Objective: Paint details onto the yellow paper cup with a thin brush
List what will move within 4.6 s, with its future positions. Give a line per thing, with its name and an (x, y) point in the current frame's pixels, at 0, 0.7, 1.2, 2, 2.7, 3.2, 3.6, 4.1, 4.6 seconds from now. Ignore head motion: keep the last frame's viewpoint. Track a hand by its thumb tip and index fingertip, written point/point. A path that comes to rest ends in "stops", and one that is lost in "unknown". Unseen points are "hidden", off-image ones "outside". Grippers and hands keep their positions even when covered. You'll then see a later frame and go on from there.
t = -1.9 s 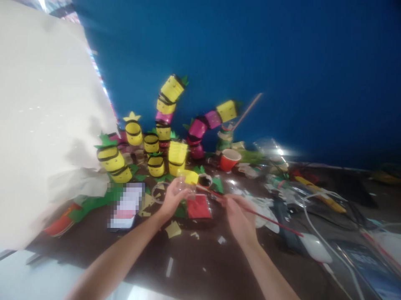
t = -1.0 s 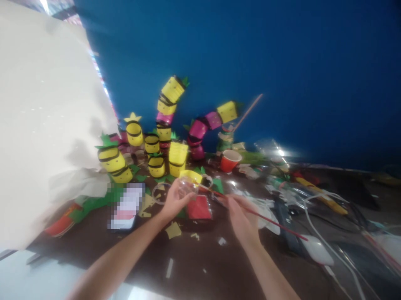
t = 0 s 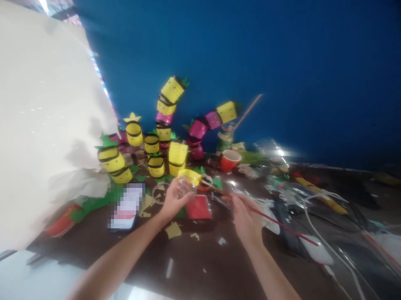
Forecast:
long thin red paintbrush: (254, 212) (254, 213) (252, 217) (253, 216) (256, 213) (255, 216) (257, 219) (258, 219) (255, 227)
left hand: (192, 193)/(188, 182) (192, 191)/(187, 182) (192, 190)/(187, 180) (192, 190)/(187, 180) (188, 191)/(186, 179) (192, 190)/(187, 177) (192, 190)/(183, 175) (192, 189)/(181, 175) (190, 189)/(180, 174)
right hand: (231, 196)/(228, 196) (231, 198)/(227, 197) (226, 200)/(224, 199) (227, 198)/(224, 198) (230, 196)/(227, 197) (232, 201)/(230, 200) (230, 199)/(228, 198) (232, 200)/(230, 199) (228, 204)/(223, 202)

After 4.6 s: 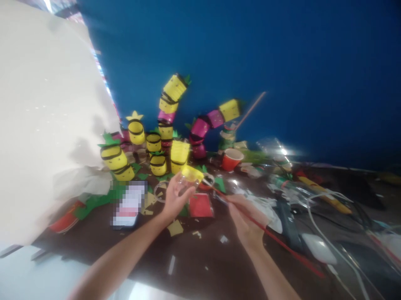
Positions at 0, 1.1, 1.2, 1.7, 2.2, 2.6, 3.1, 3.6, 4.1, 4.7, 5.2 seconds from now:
long thin red paintbrush: (258, 225) (257, 213) (255, 213) (257, 212) (260, 217) (260, 217) stops
left hand: (192, 187)/(182, 172) (194, 188)/(183, 175) (195, 190)/(182, 175) (193, 187)/(183, 176) (196, 190)/(182, 176) (196, 190)/(182, 176) (196, 189)/(181, 177) (191, 188)/(186, 179) (195, 190)/(183, 175) (197, 191)/(187, 178) (196, 189)/(188, 179)
right hand: (231, 202)/(226, 200) (237, 198)/(231, 197) (233, 198)/(228, 197) (235, 197)/(231, 196) (236, 196)/(231, 197) (235, 197)/(229, 199) (234, 199)/(230, 199) (239, 197)/(234, 197) (240, 199)/(237, 200) (233, 198)/(229, 198) (235, 198)/(231, 199)

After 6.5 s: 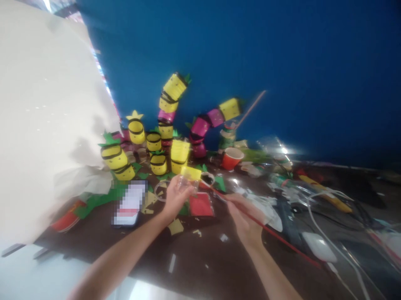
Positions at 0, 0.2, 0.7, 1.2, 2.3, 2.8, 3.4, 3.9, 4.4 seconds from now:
long thin red paintbrush: (256, 221) (257, 221) (257, 225) (255, 231) (256, 229) (255, 211) stops
left hand: (194, 186)/(188, 178) (193, 185)/(188, 179) (194, 186)/(185, 176) (193, 185)/(185, 175) (189, 183)/(187, 177) (183, 178)/(192, 178) (188, 184)/(193, 177) (188, 183)/(193, 176) (185, 181)/(192, 176)

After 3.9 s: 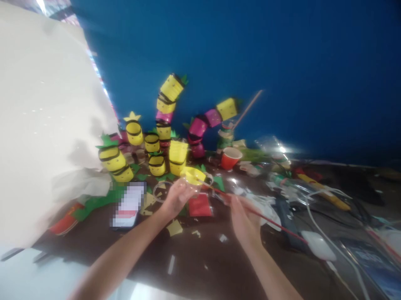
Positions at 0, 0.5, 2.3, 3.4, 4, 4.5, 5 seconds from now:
long thin red paintbrush: (251, 211) (252, 213) (255, 213) (253, 208) (254, 209) (253, 210) (261, 208)
left hand: (186, 184)/(191, 176) (183, 182)/(190, 177) (178, 179)/(192, 184) (178, 180)/(192, 183) (178, 179)/(191, 181) (179, 179)/(192, 179) (174, 177)/(190, 181)
right hand: (232, 196)/(226, 198) (233, 196)/(226, 198) (237, 197)/(231, 199) (240, 196)/(235, 197) (240, 196)/(232, 198) (236, 196)/(230, 199) (244, 192)/(237, 192)

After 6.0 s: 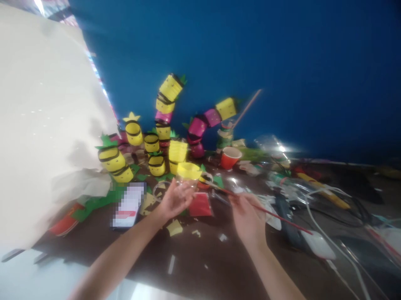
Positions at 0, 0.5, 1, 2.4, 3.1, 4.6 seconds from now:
right hand: (240, 196)/(238, 197) (232, 197)/(230, 196) (236, 194)/(233, 194) unknown

